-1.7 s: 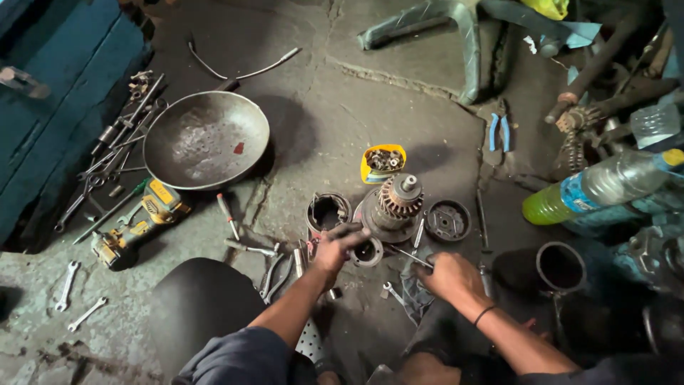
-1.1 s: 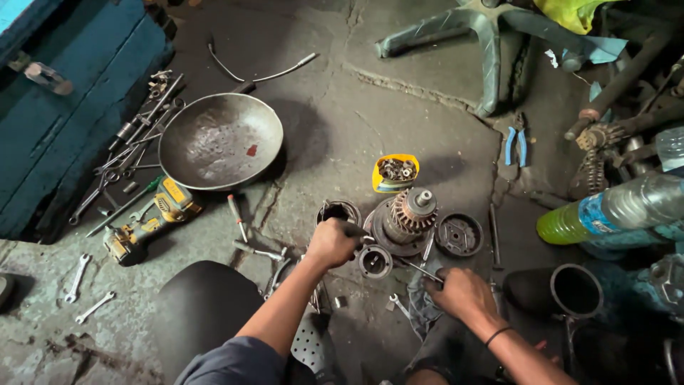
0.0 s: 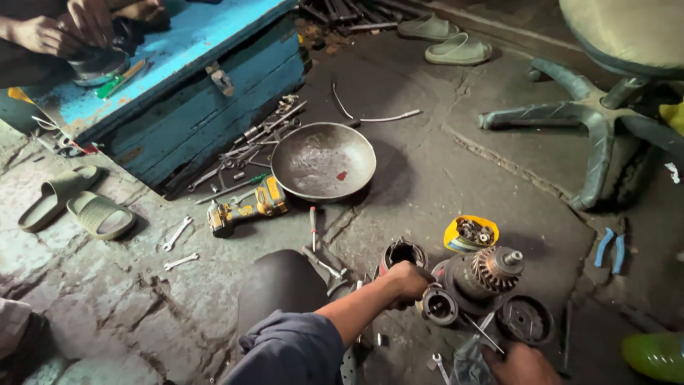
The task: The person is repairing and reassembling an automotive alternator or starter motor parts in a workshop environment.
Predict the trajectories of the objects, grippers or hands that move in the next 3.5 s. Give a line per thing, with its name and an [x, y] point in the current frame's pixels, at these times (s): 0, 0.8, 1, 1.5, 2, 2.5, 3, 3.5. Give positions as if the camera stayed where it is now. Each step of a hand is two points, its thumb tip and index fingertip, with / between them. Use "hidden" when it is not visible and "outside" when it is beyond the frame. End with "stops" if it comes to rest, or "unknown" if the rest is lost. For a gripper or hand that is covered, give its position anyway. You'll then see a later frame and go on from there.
left hand: [430, 293]/[433, 291] [427, 282]/[426, 289] [429, 289]/[424, 298] [434, 287]/[432, 289] [429, 281]/[431, 280] [434, 295]/[440, 289] [423, 283]/[419, 269] [445, 281]/[433, 285]
right hand: [485, 351]/[501, 345] [485, 341]/[502, 347] [484, 339]/[501, 347] [491, 348]/[504, 347] [490, 350]/[503, 351] [503, 354]/[515, 361] [489, 334]/[503, 342] [504, 348]/[516, 358]

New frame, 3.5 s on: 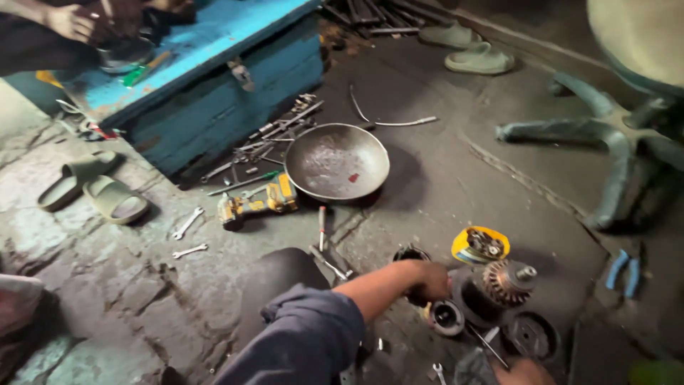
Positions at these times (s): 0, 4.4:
left hand: [445, 290]/[432, 293] [421, 327]/[427, 317]

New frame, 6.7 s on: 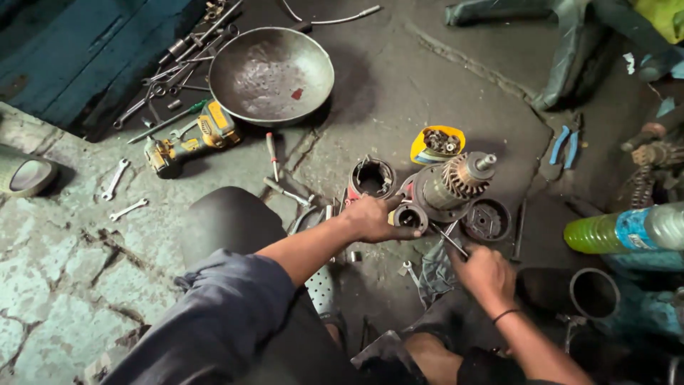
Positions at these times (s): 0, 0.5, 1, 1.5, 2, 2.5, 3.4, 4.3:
long ring spanner: hidden hidden hidden hidden hidden [360, 199] [382, 231] [382, 230]
left hand: [419, 237]/[398, 196] [421, 239]/[403, 196] [420, 239]/[402, 197] [421, 241]/[403, 196] [421, 241]/[403, 198] [395, 208]/[383, 205] [401, 230]/[400, 224] [397, 236]/[401, 228]

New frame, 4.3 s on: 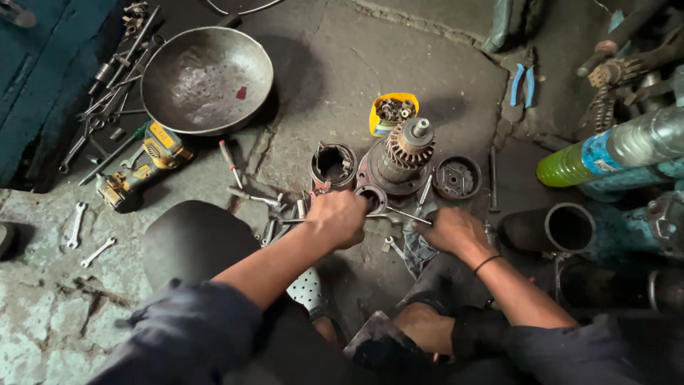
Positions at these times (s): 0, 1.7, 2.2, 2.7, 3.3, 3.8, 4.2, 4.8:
metal screwdriver: [421, 220] [427, 216] [665, 380] [516, 361] [460, 354] hidden hidden [426, 233]
left hand: [353, 221]/[357, 212] [352, 227]/[348, 217] [364, 233]/[360, 204] [369, 232]/[358, 206] [370, 234]/[360, 207] [371, 230]/[360, 204] [359, 232]/[351, 209] [365, 229]/[355, 218]
right hand: [413, 226]/[433, 226] [419, 222]/[431, 215] outside outside [362, 263]/[357, 243] unknown

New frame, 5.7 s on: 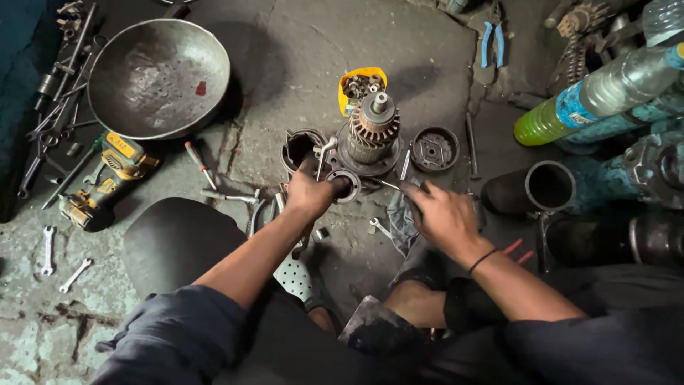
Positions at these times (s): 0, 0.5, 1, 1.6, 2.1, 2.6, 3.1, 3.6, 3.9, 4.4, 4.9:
metal screwdriver: [400, 188] [401, 192] [409, 196] stops
long ring spanner: [314, 196] [314, 196] [304, 207] [296, 218] [300, 209] [294, 187] [302, 207] [301, 205] [301, 206] [308, 208] [306, 212]
left hand: [347, 182]/[320, 158] [347, 190]/[326, 171] [325, 183]/[319, 177] [328, 184]/[347, 163] [322, 194]/[349, 166] [331, 175]/[332, 177] [324, 187]/[335, 173] [325, 189]/[336, 172] [320, 192]/[336, 172] [325, 200]/[335, 170] [323, 210]/[333, 167]
right hand: [418, 211]/[403, 184] [410, 204]/[405, 188] [408, 201]/[415, 193] [410, 203]/[416, 196] [415, 213]/[415, 201] [427, 223]/[416, 201] [419, 209]/[419, 196] [417, 208]/[419, 199] stops

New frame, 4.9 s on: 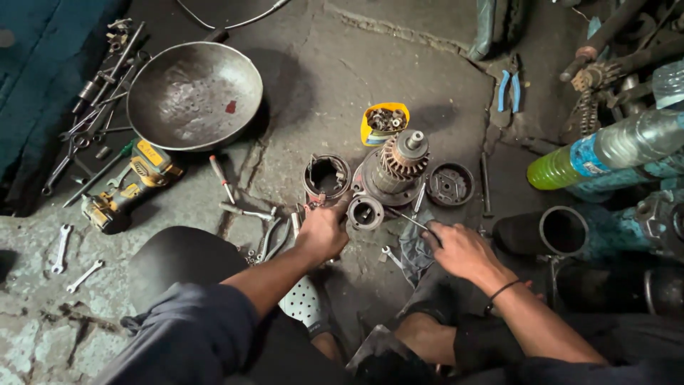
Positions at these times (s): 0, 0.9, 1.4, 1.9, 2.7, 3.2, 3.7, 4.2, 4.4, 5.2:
metal screwdriver: [422, 227] [421, 226] [424, 240] [378, 242] [356, 249] [346, 267] stops
long ring spanner: [328, 230] [323, 227] [292, 210] [267, 246] [265, 269] [265, 269] [265, 269] [265, 269] [265, 269] hidden
long steel socket: [295, 224] [295, 224] [295, 224] [295, 224] [295, 224] [298, 213] [302, 198] [304, 181] [291, 199] hidden
left hand: [339, 228]/[352, 188] [346, 218]/[355, 192] [304, 198]/[301, 183] [280, 249]/[282, 247] [298, 228]/[286, 230] [296, 212]/[286, 226] [295, 195]/[277, 206] [280, 173]/[286, 178] [285, 169]/[287, 178] [381, 239]/[355, 185]
right hand: [426, 237]/[431, 232] [427, 238]/[430, 233] [420, 244]/[423, 236] [393, 250]/[394, 247] [360, 262]/[370, 262] [373, 273]/[379, 265] [309, 254]/[312, 243] [331, 199]/[334, 170] [408, 131]/[455, 98] [390, 172]/[396, 132]

